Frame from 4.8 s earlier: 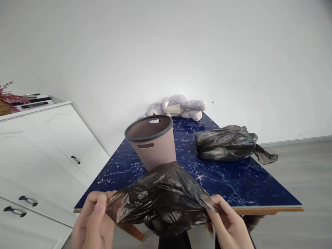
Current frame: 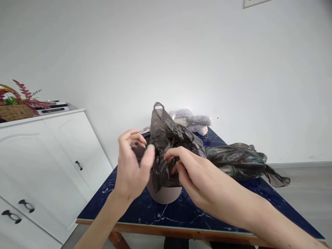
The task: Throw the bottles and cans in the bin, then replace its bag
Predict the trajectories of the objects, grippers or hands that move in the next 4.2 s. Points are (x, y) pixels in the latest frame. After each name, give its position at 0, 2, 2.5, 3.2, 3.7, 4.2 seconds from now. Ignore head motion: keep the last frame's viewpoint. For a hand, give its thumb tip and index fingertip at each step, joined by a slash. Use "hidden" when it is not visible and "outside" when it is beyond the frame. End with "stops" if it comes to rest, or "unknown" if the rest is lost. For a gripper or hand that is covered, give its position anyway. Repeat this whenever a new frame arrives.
pink waste bin with gray rim: (165, 181) (162, 179) (162, 179) (176, 151) (207, 141) (211, 141)
empty black bin liner: (171, 149) (158, 158) (159, 159) (174, 137) (209, 129) (214, 127)
left hand: (148, 146)/(141, 133) (135, 140)/(133, 140) unknown
right hand: (181, 172)/(164, 162) (175, 124)/(165, 133) (179, 132)/(177, 136) (171, 137)/(176, 135) (203, 125)/(204, 121) (194, 192)/(191, 196)

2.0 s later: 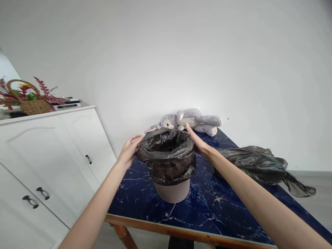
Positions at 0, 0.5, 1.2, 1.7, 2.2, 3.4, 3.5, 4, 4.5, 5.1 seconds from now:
pink waste bin with gray rim: (171, 177) (171, 177) (185, 149) (218, 142) (223, 141) stops
empty black bin liner: (168, 156) (169, 157) (184, 136) (221, 129) (227, 127) stops
right hand: (186, 122)/(175, 131) (191, 130)/(187, 134) (181, 135)/(185, 134) (215, 125)/(216, 120) (205, 193)/(201, 196) (214, 192)/(210, 193) stops

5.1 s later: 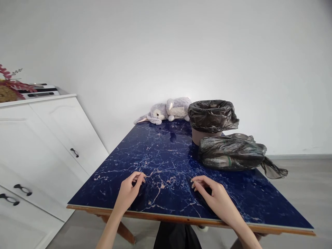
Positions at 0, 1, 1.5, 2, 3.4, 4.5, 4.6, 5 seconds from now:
right hand: (195, 182)/(192, 183) (195, 183)/(192, 183) (194, 183)/(191, 183) (194, 183)/(192, 183) (195, 183)/(192, 183) (195, 183)/(192, 183) (194, 183)/(191, 183) (233, 162)/(232, 159)

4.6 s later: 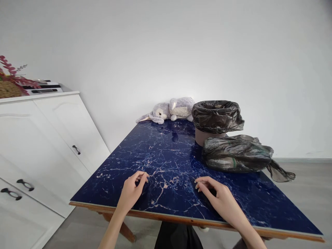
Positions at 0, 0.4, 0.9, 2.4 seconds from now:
tied, filled black trash bag: (238, 154) (238, 154) (235, 154) (191, 152)
left hand: (147, 174)/(149, 179) (147, 175)/(148, 180) (147, 175)/(148, 180) (156, 173)/(158, 174)
right hand: (199, 183)/(195, 183) (239, 163)/(237, 159) (257, 156)/(257, 156) (199, 177)/(195, 172)

